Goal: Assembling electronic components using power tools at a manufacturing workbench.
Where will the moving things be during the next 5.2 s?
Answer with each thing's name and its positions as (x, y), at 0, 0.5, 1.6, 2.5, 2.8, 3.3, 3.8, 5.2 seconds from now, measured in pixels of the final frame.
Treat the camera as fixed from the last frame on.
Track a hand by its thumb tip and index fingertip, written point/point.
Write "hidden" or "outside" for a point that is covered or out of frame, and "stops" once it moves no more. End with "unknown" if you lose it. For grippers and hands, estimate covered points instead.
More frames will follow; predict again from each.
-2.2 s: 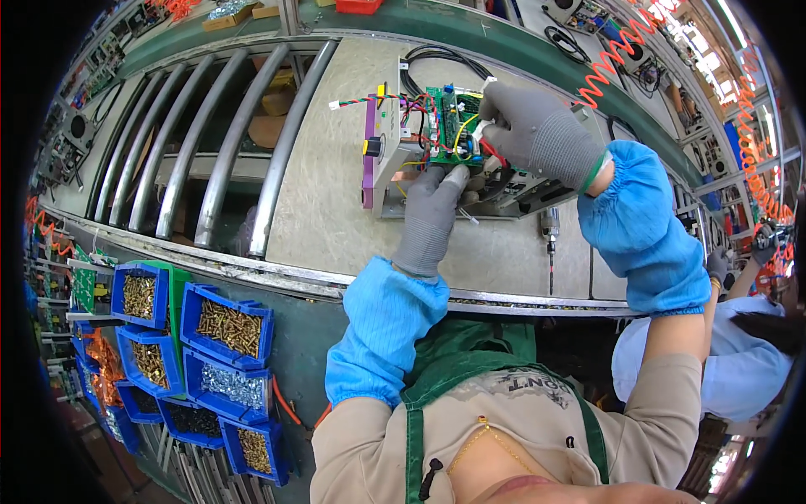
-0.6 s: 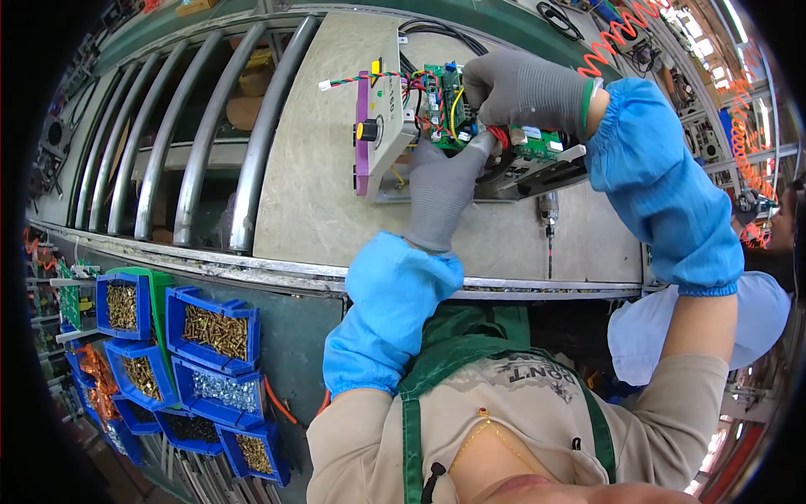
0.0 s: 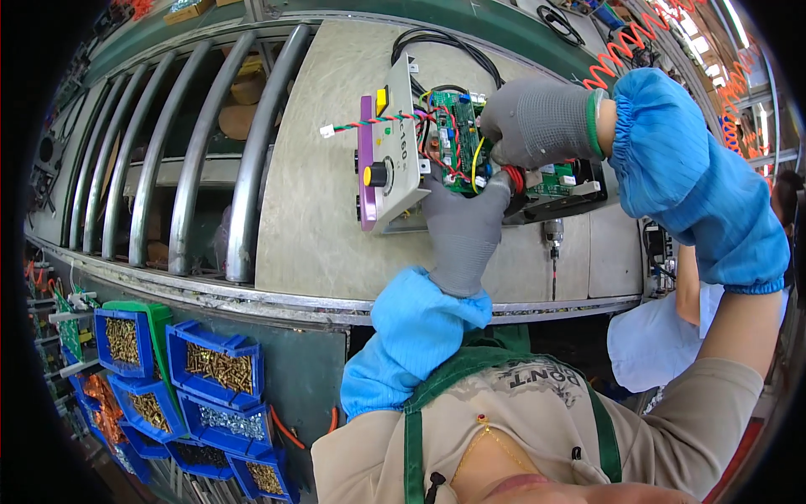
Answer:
pneumatic screwdriver: (553, 236) (553, 236) (510, 246) (512, 321) (505, 335) (495, 346) (498, 342) (471, 348)
brass screw: hidden hidden hidden hidden hidden (384, 293) (387, 284) (330, 314)
yellow wire with white connector: (477, 151) (500, 149) stops
left hand: (504, 170)/(467, 149) (502, 187)/(466, 159) (411, 353)/(397, 325) (223, 348)/(215, 336) (215, 338)/(200, 335) (363, 295)/(378, 283) (384, 273)/(394, 277) (177, 469)/(170, 465)
right hand: (503, 154)/(508, 144) (541, 271)/(532, 257) (529, 278)/(517, 234) (540, 369)/(501, 320) (533, 387)/(498, 311) (516, 399)/(485, 322) (519, 394)/(487, 319) (487, 434)/(458, 331)

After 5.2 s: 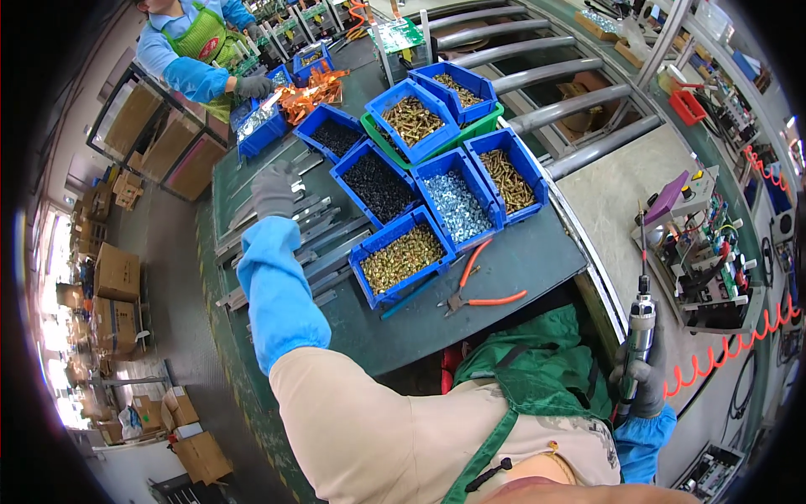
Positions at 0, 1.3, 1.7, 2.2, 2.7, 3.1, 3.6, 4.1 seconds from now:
pneumatic screwdriver: (641, 330) (661, 375) (668, 408) (675, 402) (691, 430) (691, 421) (688, 415) (675, 403)
silver metal support bar: hidden (658, 170) (647, 264) (627, 282) (707, 295) (716, 262) (719, 263) (722, 269)
brass screw: (642, 217) (699, 270) (723, 332) (731, 329) (761, 370) (758, 361) (749, 352) (735, 330)
left hand: (292, 180)/(290, 172) (669, 120)/(670, 99) (617, 225)/(622, 211) (598, 259)/(603, 254) (688, 276)/(706, 280) (713, 253)/(725, 255) stops
right hand: (637, 364)/(651, 306) (643, 408)/(673, 358) (653, 425)/(680, 397) (669, 420)/(683, 393) (681, 446)/(693, 419) (684, 441)/(695, 415) (682, 436)/(692, 407) (665, 423)/(682, 394)

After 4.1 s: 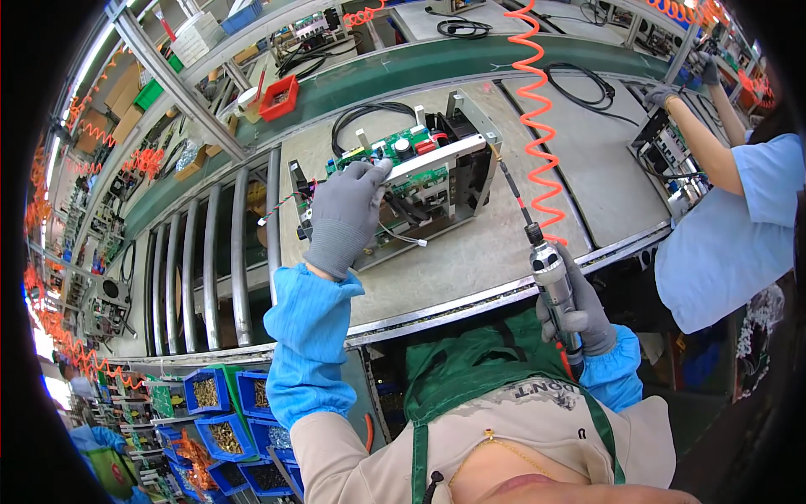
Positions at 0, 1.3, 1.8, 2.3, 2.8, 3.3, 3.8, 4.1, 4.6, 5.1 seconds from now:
pneumatic screwdriver: (553, 280) (527, 275) (536, 276) (526, 267) (573, 239) (566, 233) (554, 251) stops
silver metal support bar: (409, 166) (400, 170) (401, 167) (392, 172) (411, 173) (414, 173) (414, 173) (414, 173) (431, 172) (430, 172)
electronic chassis with purple panel: (401, 179) (401, 179) (401, 179) (398, 188) (418, 184) stops
brass screw: (496, 154) (452, 164) (453, 162) hidden hidden hidden hidden hidden hidden hidden
left hand: (378, 187)/(387, 163) (366, 187)/(378, 166) (372, 181)/(383, 163) (326, 233)/(291, 207) (383, 269)/(349, 240) (274, 428)/(272, 432) (279, 431)/(276, 433) (254, 377)/(246, 364) (456, 143)/(468, 125) (459, 147)/(470, 128)
right hand: (563, 323)/(552, 248) (540, 318)/(523, 246) (571, 267)/(522, 260) (536, 292)/(528, 225) (597, 246)/(566, 246) (589, 248)/(562, 221) (575, 264)/(553, 215) (575, 271)/(551, 216) (571, 285)/(546, 225) (571, 278)/(544, 225)

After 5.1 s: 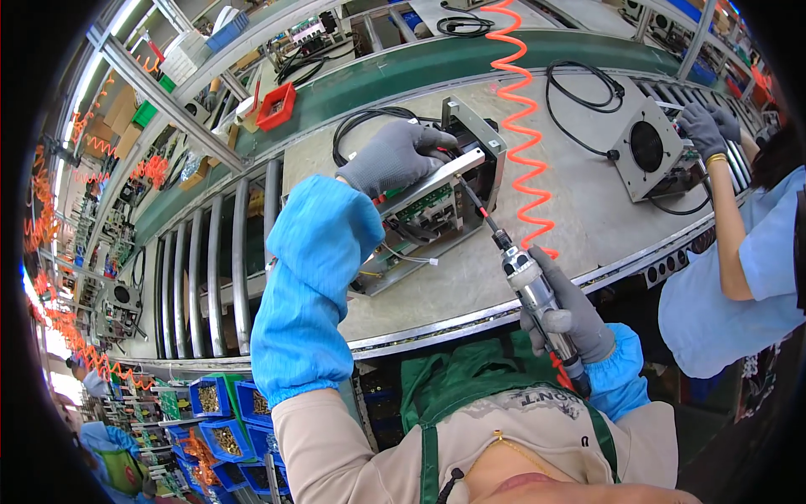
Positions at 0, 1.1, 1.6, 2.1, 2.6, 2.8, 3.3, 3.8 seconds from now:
pneumatic screwdriver: (533, 290) (536, 293) (534, 289) (534, 286) (553, 277) (557, 264) (513, 311) (458, 357)
silver metal support bar: (413, 193) (458, 162) (424, 182) (386, 207) stops
electronic chassis with purple panel: (409, 208) (409, 208) (409, 208) (391, 211) (398, 214) (397, 215) (392, 223) (392, 223)
left hand: (440, 168)/(454, 146) (446, 175)/(456, 150) (424, 197)/(430, 160) (332, 266)/(296, 233) (345, 251)/(308, 232) (363, 262)/(314, 235) (278, 390)/(275, 392) (339, 314)/(343, 300)
right hand: (545, 321)/(531, 252) (547, 324)/(533, 253) (543, 320)/(531, 251) (554, 315)/(533, 247) (568, 296)/(553, 230) (575, 289)/(562, 226) (535, 346)/(517, 266) (484, 399)/(450, 334)

